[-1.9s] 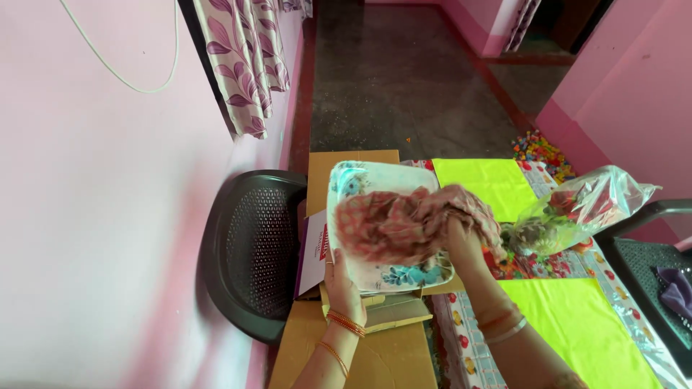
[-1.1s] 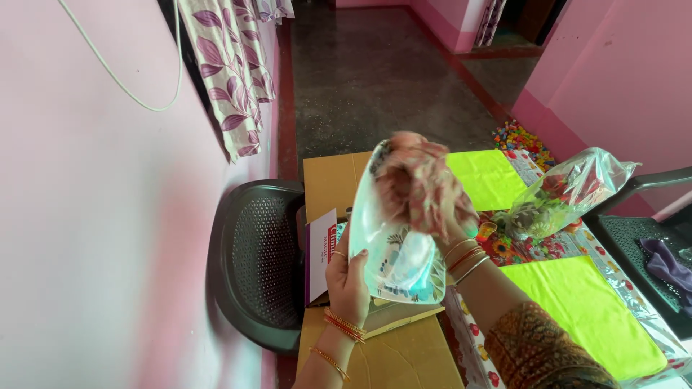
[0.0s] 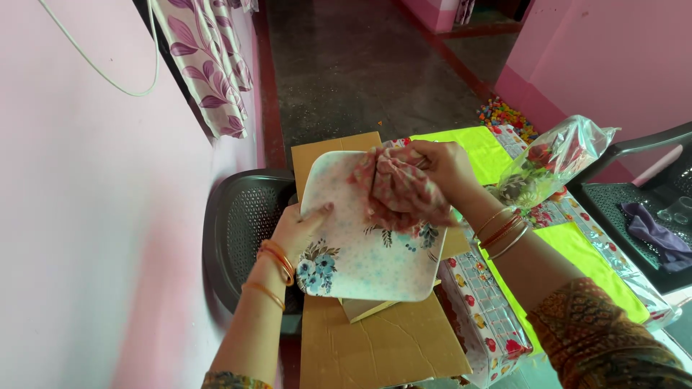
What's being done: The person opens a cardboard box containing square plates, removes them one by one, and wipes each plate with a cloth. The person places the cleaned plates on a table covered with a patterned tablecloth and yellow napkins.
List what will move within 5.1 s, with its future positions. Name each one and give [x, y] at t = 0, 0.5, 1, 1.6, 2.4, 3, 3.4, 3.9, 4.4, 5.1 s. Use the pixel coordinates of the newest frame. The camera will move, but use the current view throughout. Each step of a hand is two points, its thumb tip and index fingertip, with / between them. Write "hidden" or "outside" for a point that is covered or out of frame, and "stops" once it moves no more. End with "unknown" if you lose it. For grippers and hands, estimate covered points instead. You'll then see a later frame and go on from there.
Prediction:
white square plate with blue flowers: [370, 229] [370, 231] [335, 194] [359, 193] [367, 190] [371, 190] [345, 198] [356, 196] [366, 201] [433, 174]
pink checked cloth: [400, 191] [410, 193] [390, 233] [370, 168] [338, 185] [337, 179] [380, 212] [396, 175] [394, 136] [492, 156]
left hand: [330, 206]/[334, 211] [330, 223]/[335, 233] [293, 216]/[304, 210] [304, 215]/[324, 230] [311, 209]/[331, 214] [310, 202]/[331, 204] [292, 212]/[316, 209] [300, 208]/[325, 206] [312, 204]/[333, 223] [364, 175]/[371, 208]
right hand: [399, 169]/[407, 158] [417, 171]/[425, 167] [408, 219]/[398, 215] [387, 202]/[383, 172] [341, 227]/[336, 218] [333, 216]/[330, 202] [369, 230]/[372, 201] [387, 187]/[388, 173] [381, 162]/[381, 146] [470, 171]/[478, 156]

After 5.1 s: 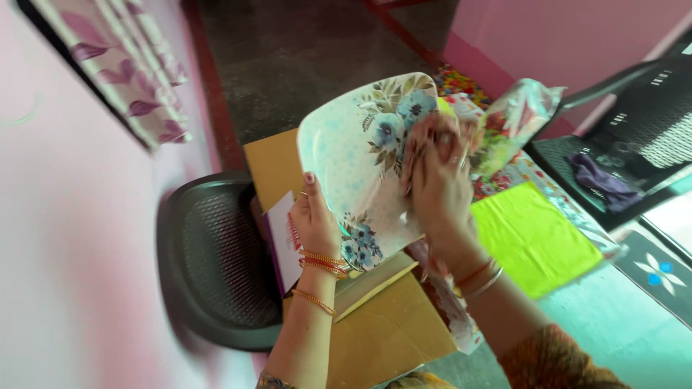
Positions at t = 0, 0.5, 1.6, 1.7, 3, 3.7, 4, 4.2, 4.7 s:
white square plate with blue flowers: [378, 169] [537, 175] outside outside outside outside outside outside outside
pink checked cloth: [435, 143] [583, 121] outside outside outside outside outside outside outside
left hand: [305, 180]/[319, 213] [477, 153]/[473, 190] outside outside outside outside outside outside outside
right hand: [415, 161]/[421, 144] [553, 146]/[564, 137] outside outside outside outside outside outside outside

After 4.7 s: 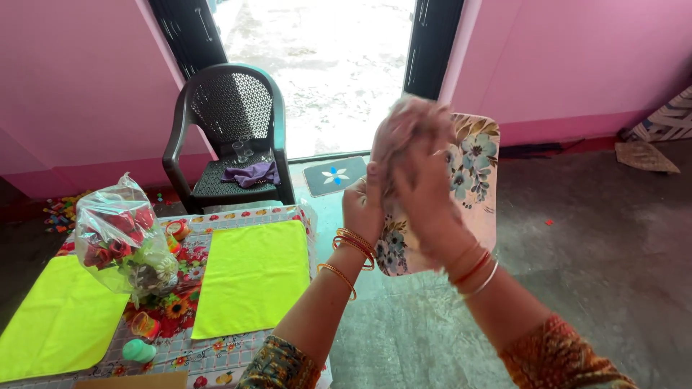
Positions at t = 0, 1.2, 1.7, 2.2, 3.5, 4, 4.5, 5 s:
white square plate with blue flowers: [441, 192] [362, 180] [343, 160] [341, 183] [347, 239] [342, 253] [339, 254] [321, 225]
pink checked cloth: [411, 135] [415, 171] [350, 231] [431, 152] [353, 205] [318, 197] [305, 176] [373, 240]
left hand: [374, 167]/[385, 199] [305, 173]/[318, 210] [277, 170]/[299, 203] [260, 187]/[283, 221] [300, 231]/[334, 219] [291, 252]/[307, 234] [291, 257]/[315, 247] [279, 268]/[299, 252]
right hand: [395, 166]/[406, 130] [407, 194]/[415, 174] [347, 269]/[349, 250] [432, 165]/[439, 163] [347, 248]/[333, 231] [321, 243]/[306, 235] [317, 227]/[308, 217] [365, 189]/[352, 213]

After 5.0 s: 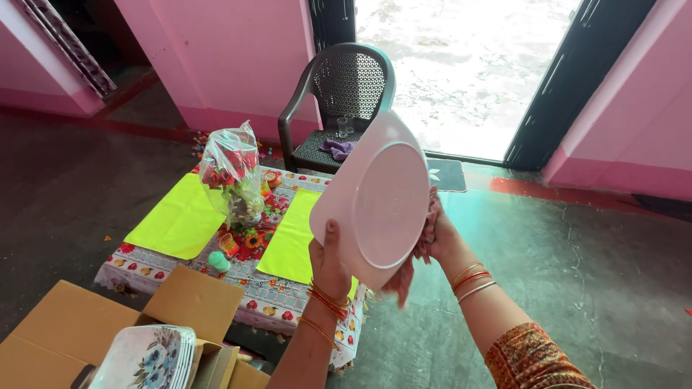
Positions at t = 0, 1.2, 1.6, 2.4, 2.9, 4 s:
white square plate with blue flowers: [375, 202] [399, 217] [398, 221] [402, 213] [373, 236] [287, 246]
pink checked cloth: [424, 236] [402, 122] [389, 123] [446, 121] [396, 162] [285, 174]
left hand: [326, 225]/[349, 219] [383, 236]/[384, 218] [383, 237]/[384, 219] [385, 248]/[378, 224] [359, 237]/[353, 221] [235, 244]/[259, 259]
right hand: [434, 185]/[413, 204] [418, 143]/[412, 135] [413, 143]/[398, 144] [458, 115]/[446, 119] [370, 165]/[364, 154] [252, 187]/[249, 175]

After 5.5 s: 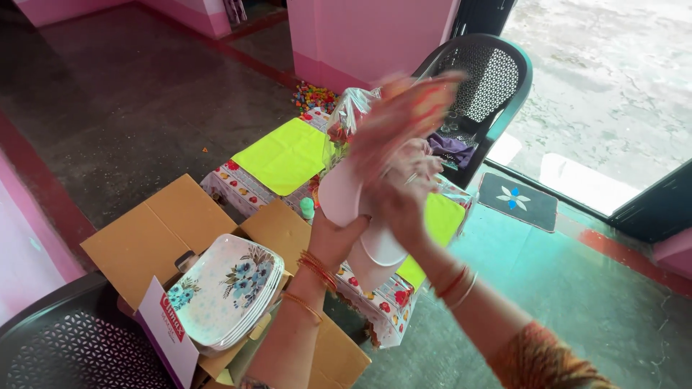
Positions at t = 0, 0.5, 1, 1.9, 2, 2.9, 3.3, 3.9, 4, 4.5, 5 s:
white square plate with blue flowers: [370, 216] [376, 215] [380, 207] [378, 211] [374, 216] [327, 231] [240, 290] [192, 345] [188, 334] [151, 330] [71, 349]
pink checked cloth: [402, 130] [384, 127] [399, 127] [443, 155] [437, 144] [405, 202] [310, 256] [177, 313] [193, 314] [142, 353] [177, 342]
left hand: [367, 221]/[358, 200] [372, 225]/[368, 204] [378, 239]/[377, 232] [336, 251]/[351, 221] [347, 249]/[353, 224] [273, 231]/[284, 226] [127, 307]/[192, 282] outside/[131, 341] outside/[124, 348] outside/[77, 366] outside
right hand: [383, 200]/[377, 192] [394, 171]/[386, 163] [426, 140]/[419, 157] [452, 157]/[440, 158] [440, 152]/[432, 149] [395, 192]/[401, 175] [314, 285]/[320, 258] [207, 336]/[193, 249] [192, 370]/[153, 334] outside/[75, 380] [190, 368]/[172, 324]

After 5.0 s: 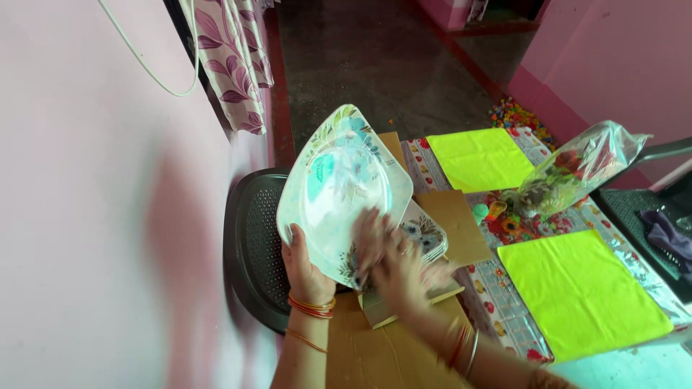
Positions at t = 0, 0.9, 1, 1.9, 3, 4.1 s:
white square plate with blue flowers: [344, 198] [390, 188] [406, 198] [388, 203] [421, 250] [419, 201]
pink checked cloth: [375, 240] [359, 214] [377, 175] [426, 206] [439, 201] [442, 112]
left hand: [291, 228]/[301, 202] [330, 228]/[344, 235] [347, 214]/[359, 212] [346, 219]/[355, 200] [376, 234]/[386, 214] [386, 180]/[382, 164]
right hand: [373, 264]/[380, 225] [361, 242]/[349, 205] [374, 194]/[368, 170] [423, 214]/[431, 193] [382, 204]/[375, 186] [427, 134]/[426, 101]

